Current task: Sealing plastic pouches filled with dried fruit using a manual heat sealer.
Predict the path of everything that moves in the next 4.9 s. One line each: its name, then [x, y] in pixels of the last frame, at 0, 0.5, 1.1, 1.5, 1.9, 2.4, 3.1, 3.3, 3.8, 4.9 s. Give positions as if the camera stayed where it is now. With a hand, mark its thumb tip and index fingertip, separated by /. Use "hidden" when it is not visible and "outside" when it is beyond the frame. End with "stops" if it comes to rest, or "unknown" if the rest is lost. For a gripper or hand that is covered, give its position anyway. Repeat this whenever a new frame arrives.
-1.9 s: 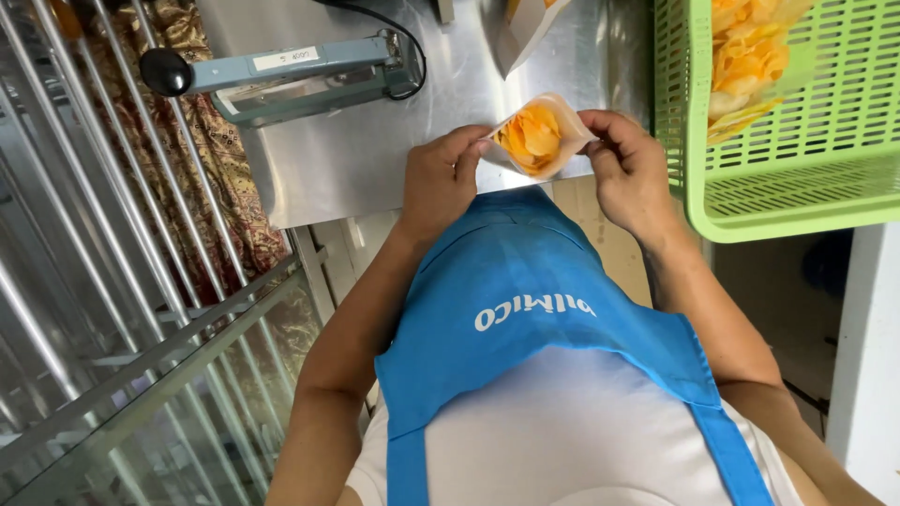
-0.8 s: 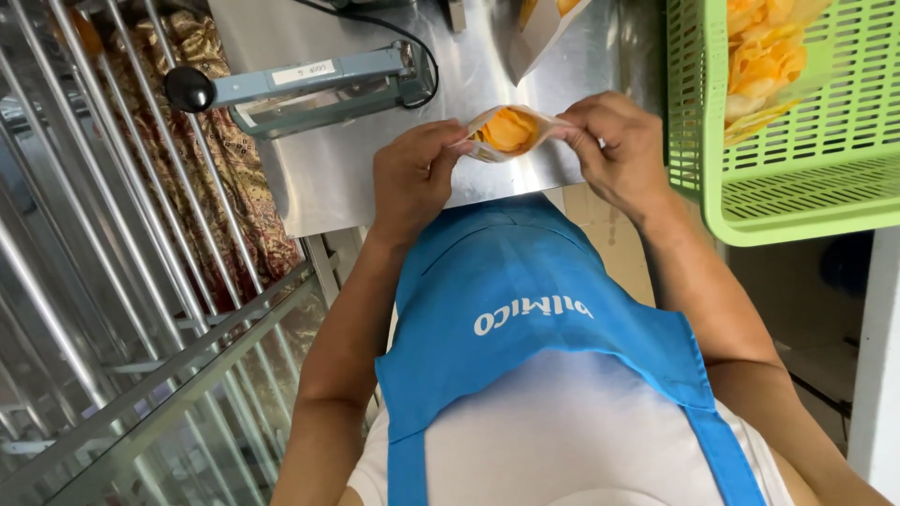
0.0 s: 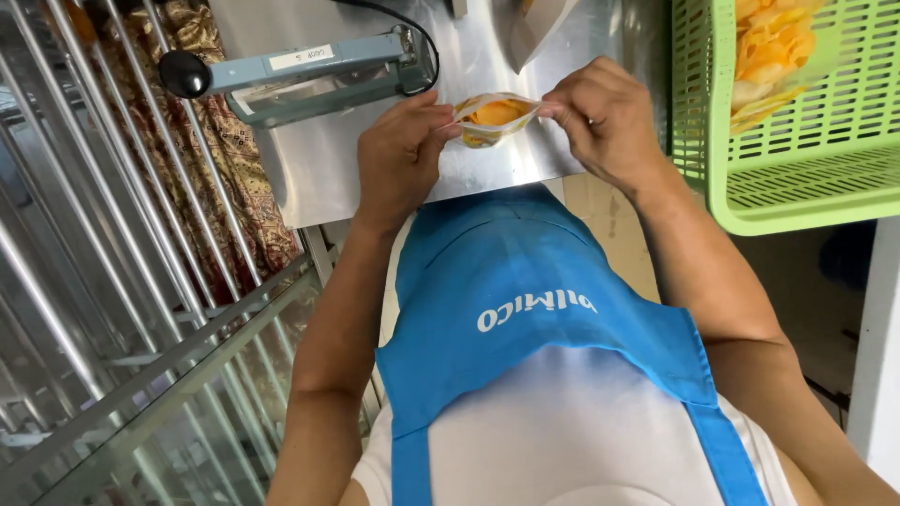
left hand: [460, 129]/[461, 122] [467, 146]/[462, 123] [474, 144]/[472, 127] [462, 128]/[455, 137] [460, 136]/[460, 135] [462, 131]/[460, 132] [461, 125]/[464, 125] [464, 123]/[466, 123] [474, 117]/[473, 113] [480, 115]/[485, 123]
right hand: [533, 112]/[539, 111] [523, 136]/[532, 124] [520, 137]/[522, 118] [530, 116]/[542, 116] [530, 123]/[539, 114] [519, 124]/[541, 120] [528, 107]/[532, 110] [529, 109]/[533, 113] [525, 112]/[529, 112] [514, 108]/[519, 111]

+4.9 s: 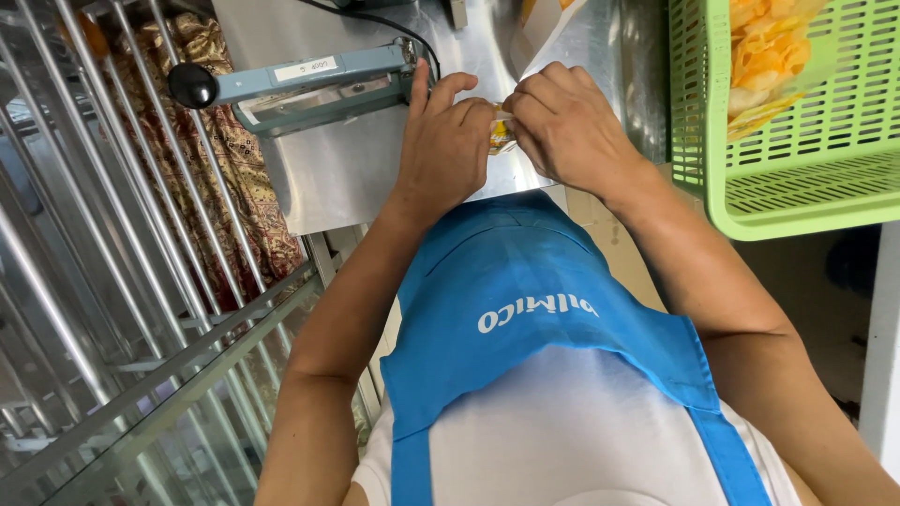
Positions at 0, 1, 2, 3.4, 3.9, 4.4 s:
white pouch of dried fruit: [502, 129] [511, 124] [545, 114] hidden hidden hidden
left hand: [480, 118]/[485, 126] [492, 118]/[491, 126] [412, 128]/[406, 127] outside outside/[15, 237] [445, 170]/[449, 142]
right hand: [513, 110]/[518, 114] [529, 102]/[534, 108] [584, 93]/[615, 95] [427, 205]/[438, 208] [437, 191]/[447, 191] [614, 30]/outside

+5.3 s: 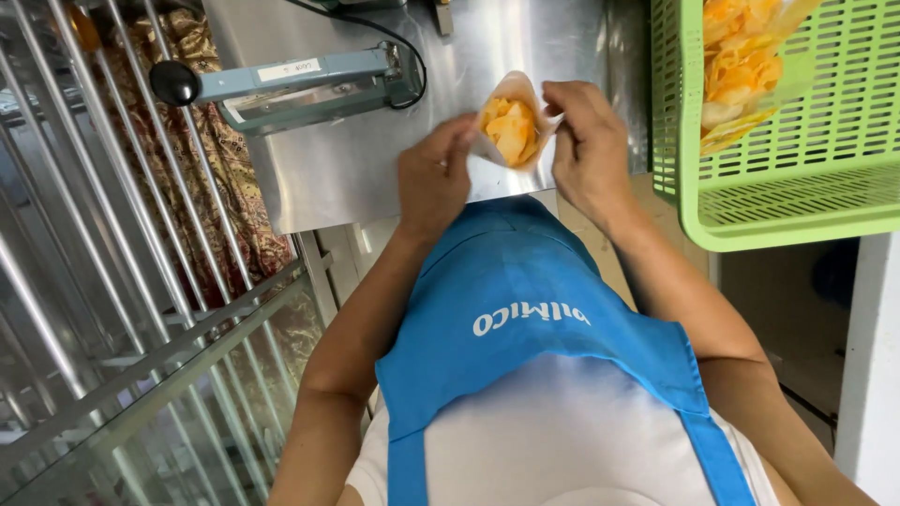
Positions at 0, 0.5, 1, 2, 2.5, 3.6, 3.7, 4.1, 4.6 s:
white pouch of dried fruit: [513, 124] [487, 121] [486, 127] [485, 139] [487, 139] [480, 134] [484, 134] [485, 136] [493, 137]
left hand: [463, 132]/[472, 119] [440, 128]/[447, 109] [430, 139]/[436, 134] [424, 144]/[430, 135] [456, 151]/[452, 138] [447, 130]/[446, 131] [447, 131]/[448, 130] [440, 135]/[443, 132] [470, 145]/[472, 133]
right hand: [566, 120]/[539, 97] [530, 130]/[527, 124] [520, 133]/[521, 130] [521, 138]/[526, 135] [513, 144]/[527, 133] [509, 124]/[526, 129] [511, 123]/[525, 125] [516, 123]/[536, 128] [513, 127]/[514, 115]

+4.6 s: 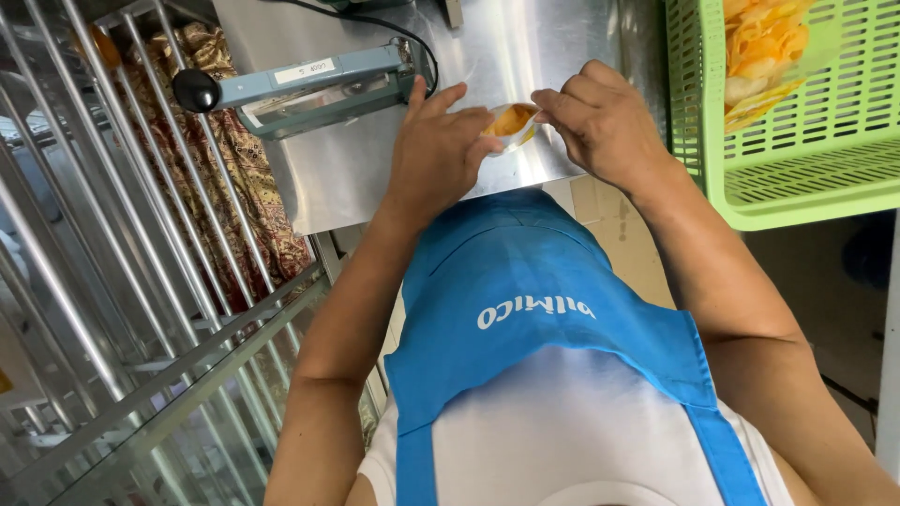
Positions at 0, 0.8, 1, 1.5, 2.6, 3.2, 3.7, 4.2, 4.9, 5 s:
white pouch of dried fruit: [512, 125] [506, 124] [509, 122] [502, 126] [502, 134] [382, 212] [158, 272] hidden hidden hidden
left hand: [492, 133]/[493, 121] [484, 118]/[489, 119] [496, 124]/[494, 116] [487, 113]/[488, 124] [470, 140]/[440, 145] [348, 229]/[403, 223] [199, 312]/[149, 284] outside [242, 152]/[239, 135] [305, 114]/[308, 98]
right hand: [535, 111]/[536, 99] [523, 107]/[525, 113] [525, 105]/[528, 111] [521, 104]/[520, 114] [540, 121]/[569, 118] [414, 213]/[419, 215] [342, 253]/[323, 241] [420, 206]/[418, 193] outside outside

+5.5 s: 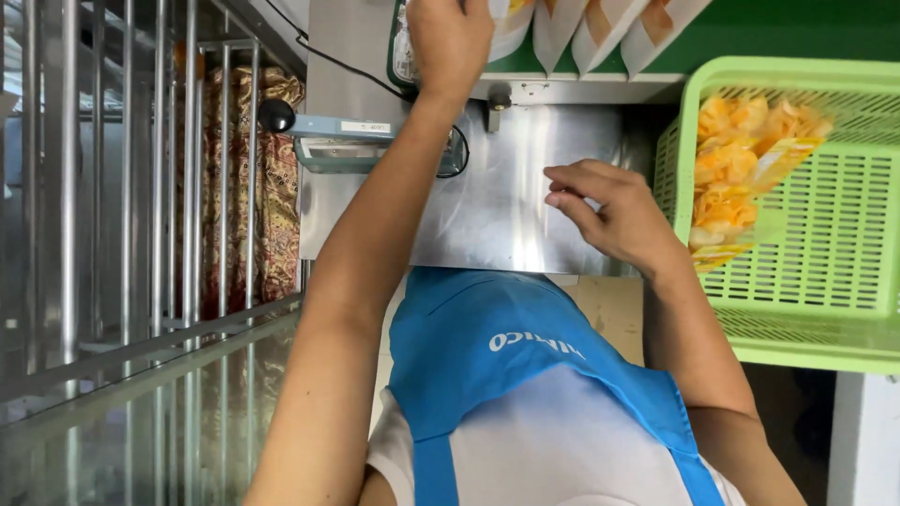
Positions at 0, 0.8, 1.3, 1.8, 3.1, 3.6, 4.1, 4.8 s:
white pouch of dried fruit: [508, 24] [515, 204] [517, 193] [514, 190] [511, 207] stops
left hand: outside/[453, 17] [485, 202]/[494, 187] [475, 183]/[482, 184] [471, 175]/[476, 173] [489, 201]/[493, 195] [478, 194]/[475, 199] stops
right hand: [548, 200]/[544, 174] [541, 202]/[539, 192] [564, 193]/[558, 195] [562, 181]/[564, 185] [531, 210]/[533, 203] [541, 194]/[551, 198] [537, 195]/[542, 194] [549, 191]/[550, 197]

